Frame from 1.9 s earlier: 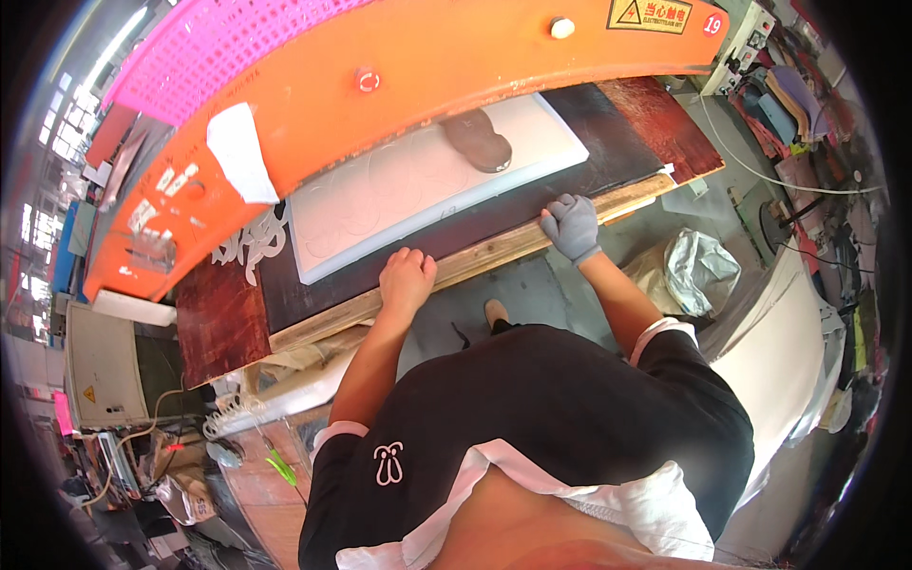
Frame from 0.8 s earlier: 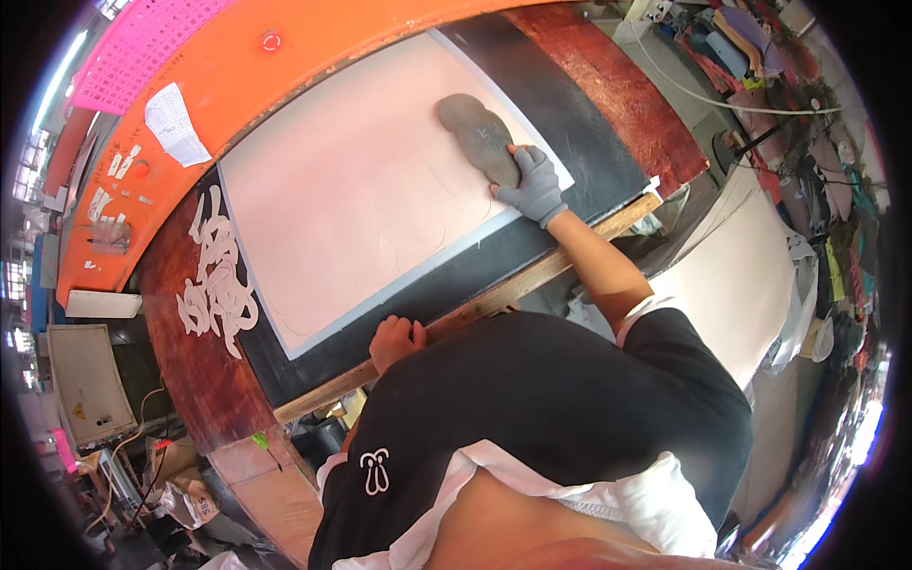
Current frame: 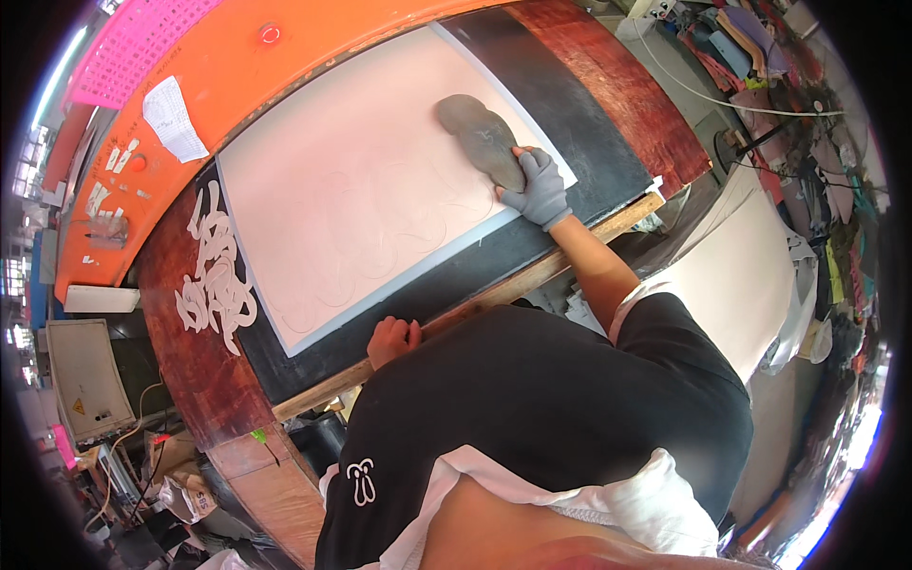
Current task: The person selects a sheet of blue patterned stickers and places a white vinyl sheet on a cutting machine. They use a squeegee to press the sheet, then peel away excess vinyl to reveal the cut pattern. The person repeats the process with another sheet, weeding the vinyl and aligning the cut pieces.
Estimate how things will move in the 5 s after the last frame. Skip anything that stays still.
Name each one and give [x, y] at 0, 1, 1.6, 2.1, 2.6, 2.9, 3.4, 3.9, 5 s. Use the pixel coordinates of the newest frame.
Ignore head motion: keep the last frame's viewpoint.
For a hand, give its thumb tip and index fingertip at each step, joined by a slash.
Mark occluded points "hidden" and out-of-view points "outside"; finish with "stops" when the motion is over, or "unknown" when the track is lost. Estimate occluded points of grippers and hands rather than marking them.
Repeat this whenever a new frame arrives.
sole-shaped metal cutting die: [482, 141] [468, 93] [468, 93] [468, 93] [468, 93] [468, 93] [468, 93] [621, 398] [684, 391]
large pale pink sheet: [378, 182] [378, 182] [378, 182] [378, 182] [378, 182] [378, 182] [378, 182] [378, 182] [412, 263]
wood-edged sliding press table with black mat: [449, 278] [434, 254] [470, 275] [447, 321] [438, 313] [464, 422] [491, 533] outside outside
left hand: [415, 324]/[404, 338] [383, 306]/[378, 317] [372, 324]/[366, 329] [350, 324]/[343, 333] [339, 305]/[330, 313] [373, 374]/[364, 379] [442, 476]/[433, 480] [461, 511]/[453, 510] [358, 501]/[355, 499]
right hand: [500, 193]/[515, 150] [501, 248]/[511, 250] [670, 255]/[654, 242] [504, 293]/[513, 281] [497, 263]/[503, 255] [525, 340]/[529, 333] [575, 428]/[596, 418] [618, 399]/[630, 364] [627, 403]/[630, 386]

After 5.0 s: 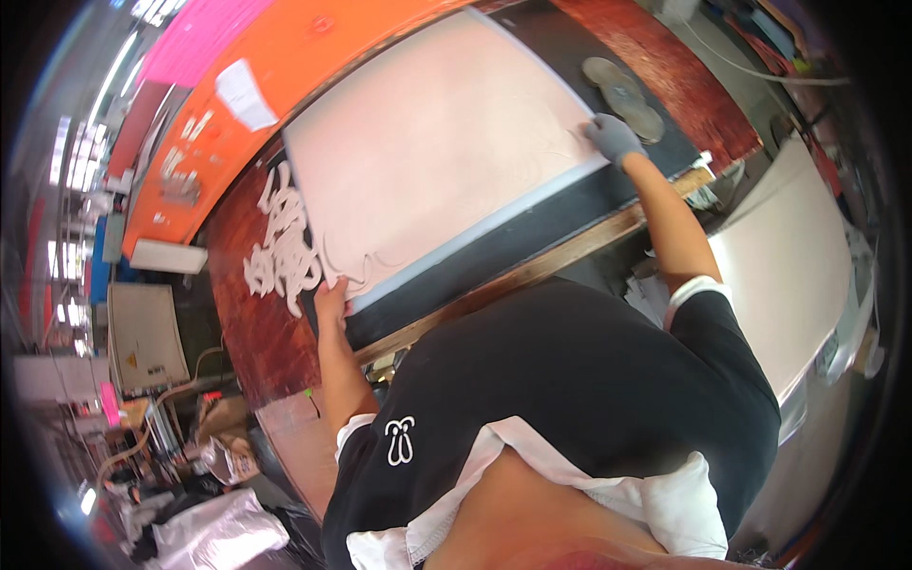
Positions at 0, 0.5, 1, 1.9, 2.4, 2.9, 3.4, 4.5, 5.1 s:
large pale pink sheet: [435, 150] [390, 167] [351, 191] [322, 171] [316, 136] [300, 142] [306, 143] [291, 152] [292, 149]
left hand: [343, 274]/[342, 278] [317, 292]/[313, 296] [249, 294]/[248, 298] [372, 194]/[370, 193] [326, 246]/[331, 247] [387, 150]/[374, 130] [326, 194]/[310, 197] [307, 214]/[274, 197] [295, 217]/[270, 191]
right hand: [585, 125]/[592, 126] [536, 203]/[535, 165] [438, 261]/[437, 248] [340, 171]/[371, 176] [348, 100]/[360, 116] [329, 104]/[335, 121] [333, 98]/[344, 115] [333, 86]/[342, 103] [344, 116]/[356, 137]

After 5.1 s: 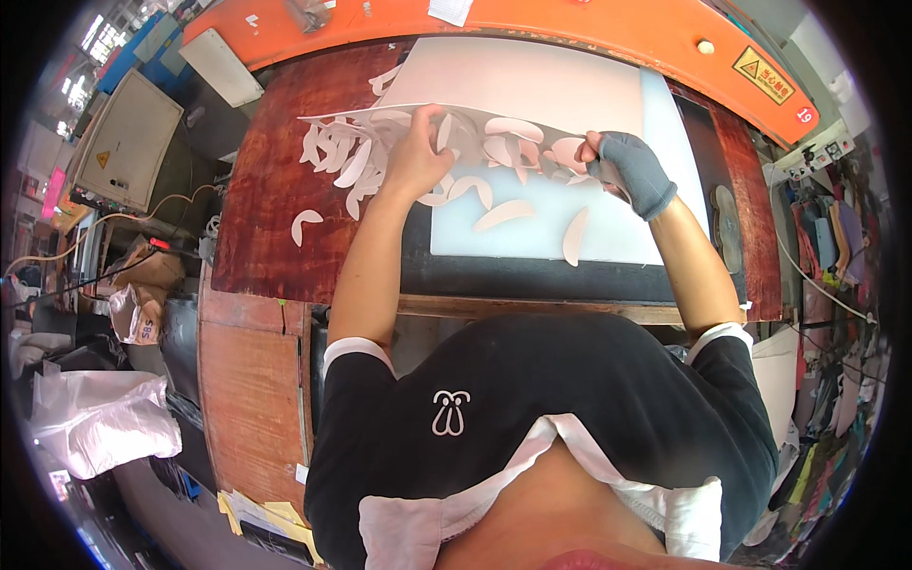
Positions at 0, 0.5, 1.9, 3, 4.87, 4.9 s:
left hand: [447, 156]/[434, 109] [448, 161]/[436, 103] [421, 152]/[413, 143] [463, 133]/[439, 126] [545, 173]/[536, 161] [549, 171]/[541, 159]
right hand: [589, 134]/[585, 160] [589, 142]/[587, 167] [594, 119]/[589, 142] [615, 93]/[608, 106] [607, 81]/[594, 89] [604, 80]/[591, 90]

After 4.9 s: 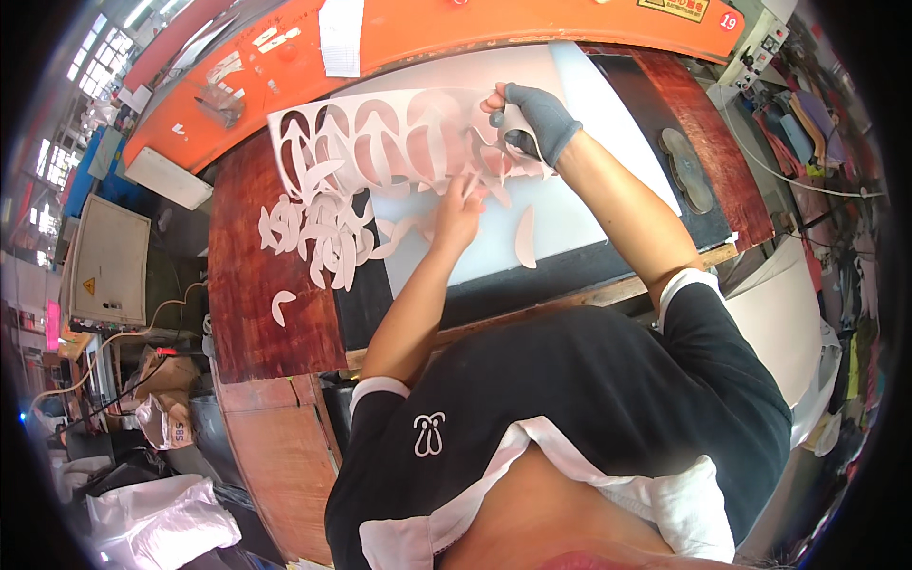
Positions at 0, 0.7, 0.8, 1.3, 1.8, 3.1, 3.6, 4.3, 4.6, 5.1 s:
large pale pink sheet: [420, 128] [418, 127] [419, 127] [436, 128] [447, 133] [428, 114] [421, 109] [417, 118] [417, 122] [414, 126]
left hand: [483, 191]/[474, 179] [519, 179]/[520, 163] [533, 172]/[531, 160] [545, 181]/[534, 159] [560, 209]/[557, 193] [482, 146]/[483, 149] [397, 166]/[391, 167] [343, 208]/[329, 208] [340, 162]/[312, 141] [324, 171]/[321, 174]
right hand: [503, 86]/[492, 101] [493, 79]/[485, 94] [495, 79]/[488, 93] [509, 104]/[516, 117] [516, 108]/[513, 120] [493, 75]/[492, 90] [517, 46]/[511, 60] [543, 58]/[537, 72] [551, 87]/[543, 100] [550, 101]/[544, 117]

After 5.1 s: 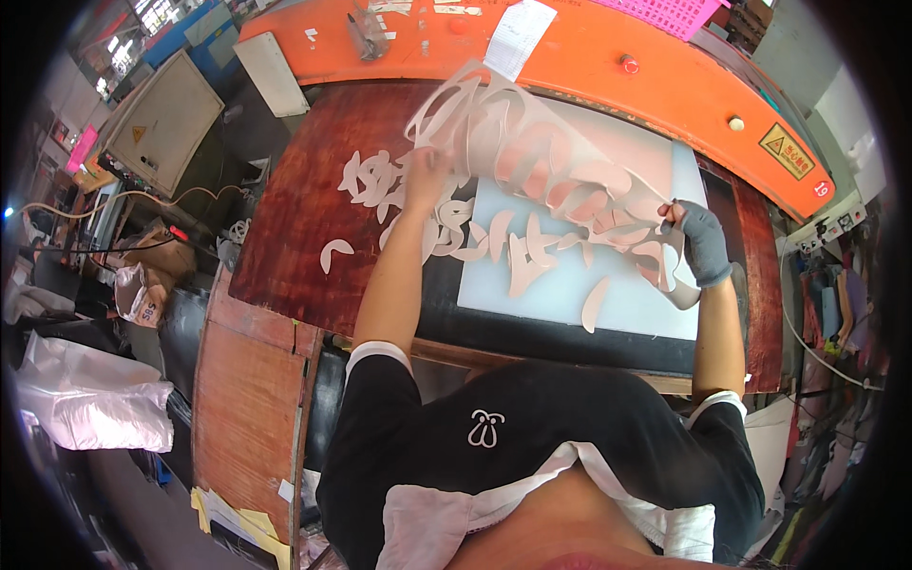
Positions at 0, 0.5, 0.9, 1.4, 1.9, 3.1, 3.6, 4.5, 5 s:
large pale pink sheet: [556, 164] [551, 171] [554, 161] [563, 162] [565, 169] [568, 208] [563, 195] [612, 174] [619, 175]
pile of pink crescent cutouts: [402, 202] [402, 202] [402, 202] [402, 202] [402, 202] [402, 202] [402, 202] [402, 202] [416, 182]
left hand: [444, 154]/[437, 154] [463, 175]/[448, 169] [403, 207]/[395, 198] [440, 167]/[439, 166] [489, 186]/[480, 155] [526, 169]/[540, 145] [594, 210]/[588, 202] [585, 304]/[598, 283] [470, 206]/[472, 189]
right hand: [678, 208]/[664, 217] [671, 214]/[659, 221] [685, 208]/[673, 212] [687, 221]/[675, 227] [660, 237]/[647, 244] [571, 343]/[572, 342] [595, 325]/[592, 328] [724, 187]/[712, 181] [728, 199]/[714, 197]

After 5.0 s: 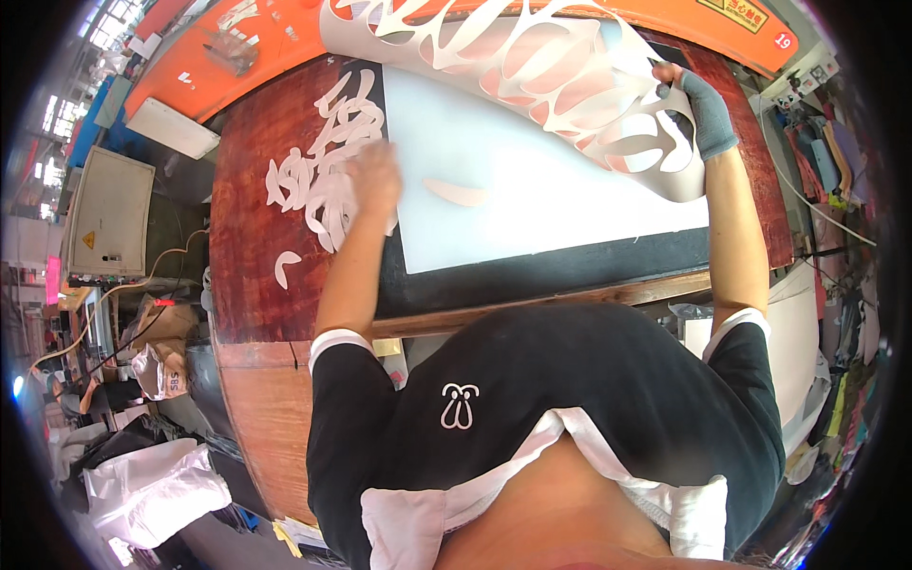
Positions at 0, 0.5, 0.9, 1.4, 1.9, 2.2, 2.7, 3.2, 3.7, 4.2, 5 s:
sole-shaped metal cutting die: [723, 179] [723, 179] [723, 179] [723, 179] [723, 179] [723, 179] [723, 179] [723, 179] [723, 179] [718, 170] [444, 167]
large pale pink sheet: [534, 78] [498, 89] [482, 87] [522, 161] [528, 160] [548, 177] [551, 187] [547, 193] [542, 193] [565, 177] [530, 170]
left hand: [396, 166]/[392, 148] [371, 189]/[357, 176] [300, 246]/[275, 255] [337, 221]/[325, 213] [373, 213]/[379, 216] [389, 232]/[395, 239] [426, 333]/[434, 339] [430, 339]/[426, 342] [429, 342]/[426, 336] [411, 266]/[392, 241] [421, 265]/[420, 243]
right hand: [674, 69]/[656, 70] [646, 89]/[629, 96] [660, 142]/[648, 153] [639, 291]/[636, 278] [678, 215]/[682, 218] [706, 221]/[702, 227] [703, 245]/[704, 251] [706, 270]/[708, 273] [710, 264]/[722, 260] [706, 194]/[728, 177] [455, 188]/[473, 164]

